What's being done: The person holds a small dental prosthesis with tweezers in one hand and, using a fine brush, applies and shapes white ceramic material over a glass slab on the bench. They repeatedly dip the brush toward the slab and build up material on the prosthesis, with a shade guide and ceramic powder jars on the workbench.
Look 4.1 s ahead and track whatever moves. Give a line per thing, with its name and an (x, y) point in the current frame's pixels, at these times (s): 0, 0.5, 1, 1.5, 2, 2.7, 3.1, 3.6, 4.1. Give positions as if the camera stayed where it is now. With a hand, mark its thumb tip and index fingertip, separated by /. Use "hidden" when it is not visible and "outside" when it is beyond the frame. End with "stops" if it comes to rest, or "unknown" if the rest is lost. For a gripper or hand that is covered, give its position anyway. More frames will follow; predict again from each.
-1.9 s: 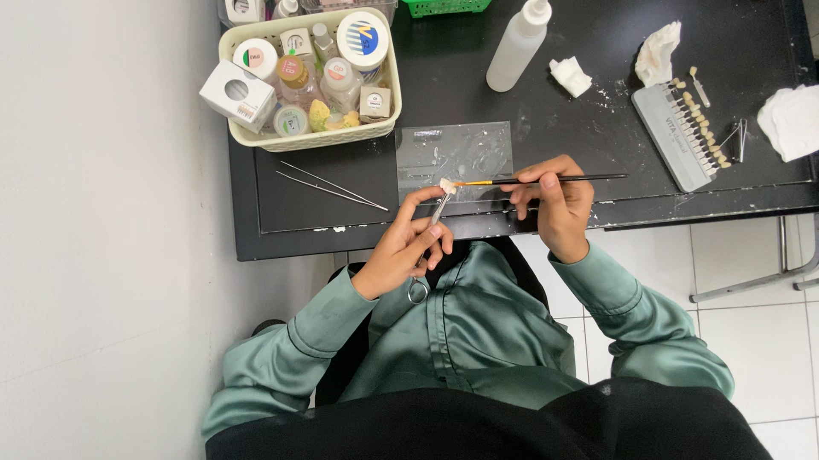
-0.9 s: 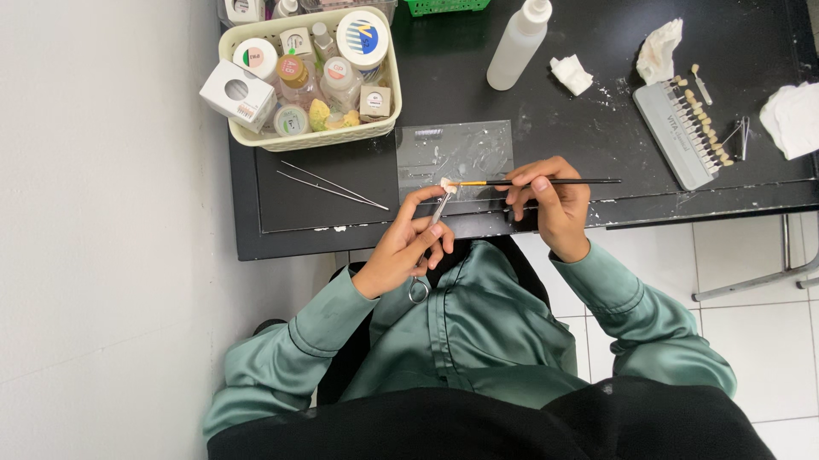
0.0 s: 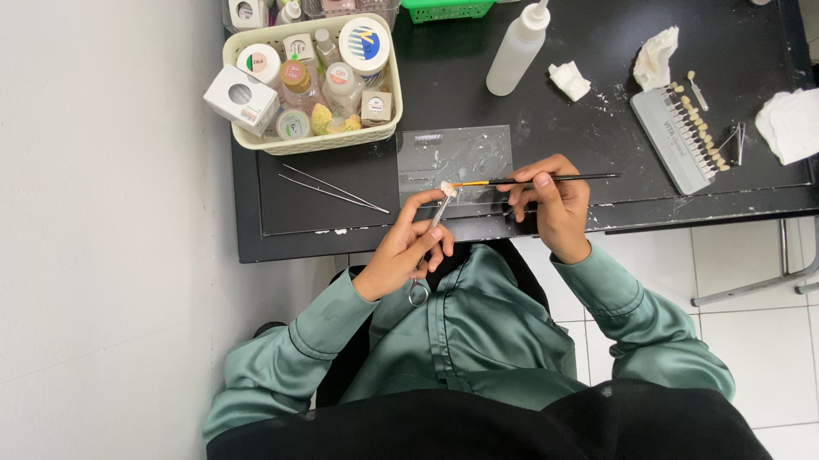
fine black-handled brush: (535, 180) (534, 179) (534, 178) (535, 178) (550, 178) (523, 283) (501, 367) (503, 180) (493, 177)
right hand: (542, 174)/(525, 179) (542, 171)/(525, 177) (541, 171)/(524, 178) (542, 170)/(524, 177) (571, 171)/(549, 176) outside/(521, 459) (571, 419)/(529, 389) (500, 184)/(487, 182) (485, 177)/(476, 175)

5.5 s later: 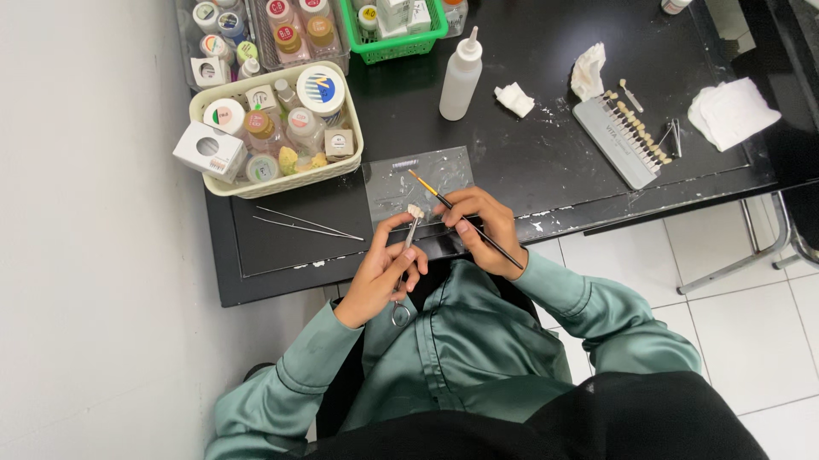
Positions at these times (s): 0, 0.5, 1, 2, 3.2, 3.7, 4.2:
fine black-handled brush: (466, 220) (478, 211) (479, 212) (483, 212) (504, 223) (475, 336) (498, 205)
right hand: (458, 221)/(453, 217) (457, 208)/(472, 200) (458, 204)/(476, 199) (460, 203)/(479, 197) (495, 229)/(480, 232) (533, 364)/(467, 367) (469, 194)/(476, 187)

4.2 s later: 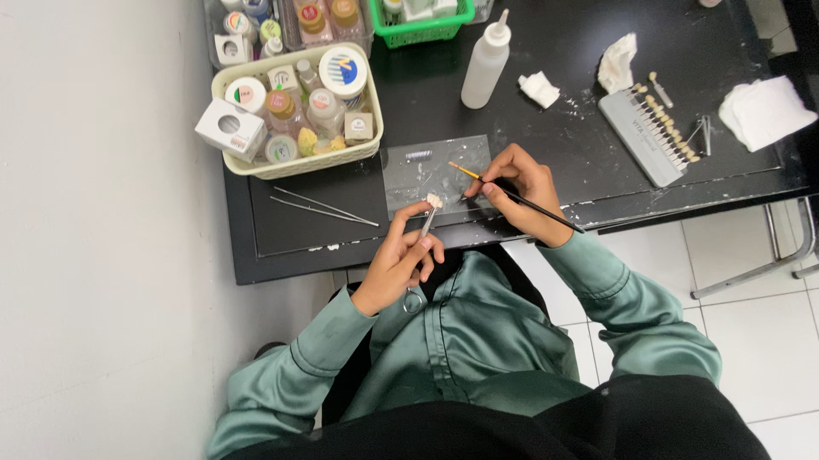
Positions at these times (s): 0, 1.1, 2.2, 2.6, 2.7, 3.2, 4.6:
fine black-handled brush: (514, 197) (485, 188) (485, 196) (497, 193) (510, 187) (524, 183) (517, 197)
right hand: (486, 185)/(493, 177) (479, 187)/(493, 185) (481, 195)/(490, 192) (492, 189)/(505, 187) (505, 185)/(517, 181) (522, 178)/(532, 177) (511, 194)/(523, 190)

